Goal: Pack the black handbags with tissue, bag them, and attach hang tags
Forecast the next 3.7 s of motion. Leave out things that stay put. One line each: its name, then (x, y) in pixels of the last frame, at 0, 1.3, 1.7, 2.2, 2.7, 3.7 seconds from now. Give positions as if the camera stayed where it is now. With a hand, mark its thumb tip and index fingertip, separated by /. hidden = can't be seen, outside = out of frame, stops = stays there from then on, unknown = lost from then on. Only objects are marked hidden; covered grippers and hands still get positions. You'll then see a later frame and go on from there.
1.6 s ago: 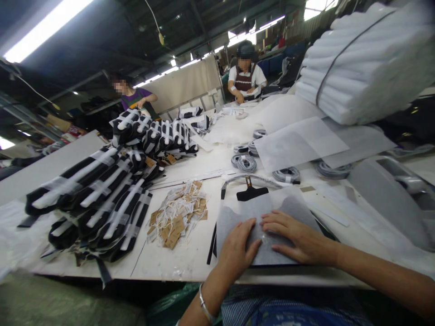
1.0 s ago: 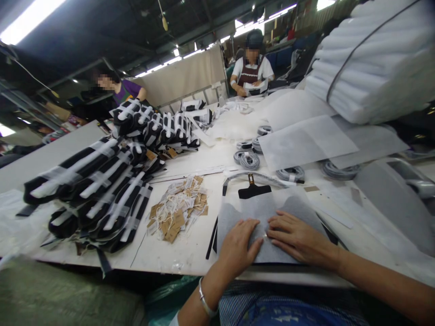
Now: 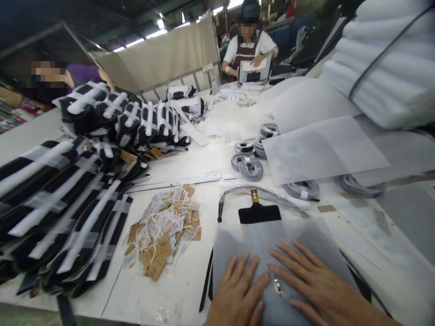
black handbag: (275, 263) (275, 263) (275, 263) (275, 263) (282, 270) (279, 285)
wide tissue sheet: (275, 264) (269, 257) (270, 259) (274, 262) (286, 277) (280, 290)
left hand: (264, 304)/(269, 276) (252, 242)/(251, 234) (253, 241)/(257, 234) (266, 285)/(278, 264) outside/(281, 274) outside/(288, 305)

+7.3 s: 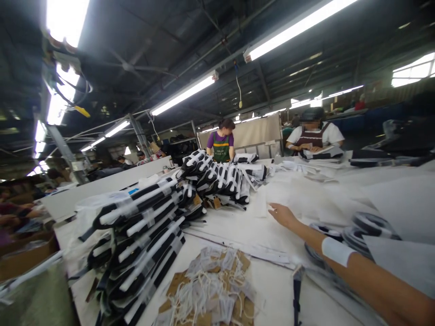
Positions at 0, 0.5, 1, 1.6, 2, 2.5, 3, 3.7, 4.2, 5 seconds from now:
white foam strip: (262, 201) (260, 199) (304, 238) outside outside outside outside outside outside outside
right hand: (267, 210)/(268, 206) (259, 207)/(263, 204) (363, 277)/(326, 244) unknown

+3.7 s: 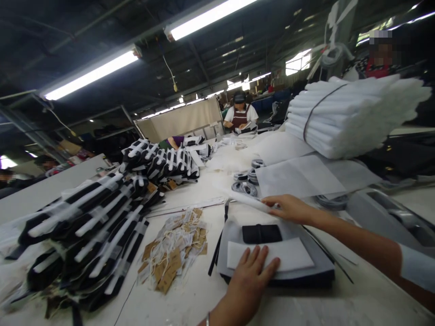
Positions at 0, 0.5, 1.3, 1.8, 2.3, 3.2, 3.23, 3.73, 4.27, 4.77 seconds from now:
black handbag: (268, 253) (268, 251) (266, 250) (265, 250) (268, 256) (268, 256) (267, 257) (262, 253) (261, 252) (255, 243)
wide tissue sheet: (289, 235) (289, 233) (288, 230) (288, 230) (291, 232) (290, 231) (290, 231) (240, 242) (238, 242) (233, 240)
white foam strip: (270, 255) (269, 255) (267, 254) (266, 255) (272, 261) (264, 260) (264, 261) (253, 256) (251, 254) (242, 245)
white foam strip: (246, 199) (292, 280) (287, 287) (298, 285) (298, 285) hidden hidden hidden hidden hidden
narrow tissue strip: hidden hidden hidden hidden hidden hidden hidden (356, 254) (351, 244) (319, 259)
right hand: (267, 210)/(260, 206) (366, 303)/(339, 278) (313, 292)/(292, 276) (316, 279)/(295, 266) (347, 291)/(336, 269) (318, 276)/(312, 262) (318, 275)/(312, 263) (350, 273)/(335, 267) (381, 258)/(364, 253) (326, 301)/(318, 265)

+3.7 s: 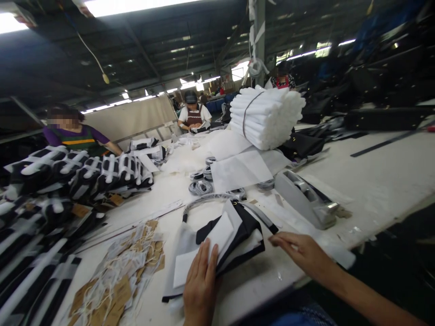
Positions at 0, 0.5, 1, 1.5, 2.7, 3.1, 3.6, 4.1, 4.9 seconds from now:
black handbag: (216, 244) (216, 244) (210, 238) (216, 242) (215, 260) (214, 259) (212, 258) (210, 252) (210, 254)
wide tissue sheet: (190, 243) (188, 243) (182, 243) (187, 241) (179, 267) (178, 265) (178, 263) (177, 256) (178, 257)
white foam strip: (206, 251) (204, 250) (195, 244) (209, 243) (216, 266) (215, 265) (212, 263) (210, 258) (211, 259)
narrow tissue strip: (277, 220) (276, 213) (258, 233) (238, 281) (214, 222) (210, 210) (211, 217) (235, 250) (241, 247)
left hand: (207, 269)/(216, 247) (203, 268)/(212, 243) (202, 260)/(201, 234) (211, 261)/(217, 240) (225, 275)/(227, 260) (225, 274)/(226, 259) (222, 278)/(225, 258) (220, 268)/(223, 250) (237, 283)/(242, 256)
right hand: (275, 236)/(268, 235) (292, 217)/(284, 217) (265, 264)/(259, 237) (236, 265)/(225, 260) unknown

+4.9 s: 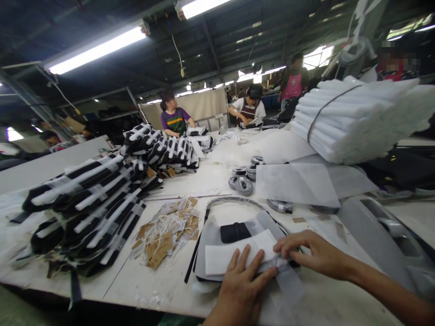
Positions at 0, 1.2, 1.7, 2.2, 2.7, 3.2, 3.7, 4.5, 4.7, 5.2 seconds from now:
narrow tissue strip: (280, 261) (279, 258) (277, 267) (279, 302) (292, 310) (302, 315) (295, 309) (301, 319) (293, 315) outside
left hand: (264, 291)/(277, 269) (261, 289)/(273, 265) (278, 276)/(270, 254) (269, 270)/(271, 255) (268, 267)/(270, 253) (269, 268)/(271, 254) (270, 271)/(274, 259) stops
right hand: (284, 252)/(277, 255) (306, 271)/(279, 257) (300, 282)/(280, 270) outside/(282, 309) outside outside/(316, 321) (285, 266)/(271, 256) outside/(291, 302) (303, 312)/(281, 301) outside

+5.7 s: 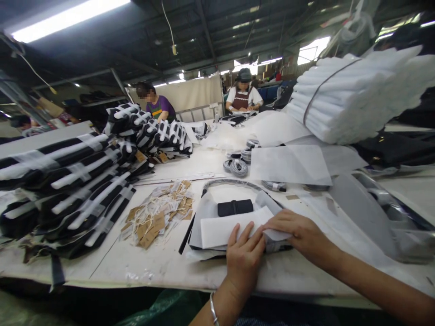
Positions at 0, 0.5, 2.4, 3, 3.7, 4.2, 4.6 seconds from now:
narrow tissue strip: (276, 230) (267, 222) (270, 231) (271, 229) (271, 226) (268, 224) (269, 227)
piece of clear tape: hidden hidden hidden outside (380, 256) (266, 211) (261, 217)
left hand: (265, 244)/(269, 236) (260, 238)/(266, 235) (253, 241)/(265, 226) (254, 242)/(267, 226) (258, 244)/(267, 226) (267, 245)/(268, 226) (267, 245)/(266, 227)
right hand: (282, 228)/(263, 229) (264, 220)/(263, 213) outside outside (402, 269)/(373, 258) (269, 218)/(278, 219) (263, 218)/(263, 217)

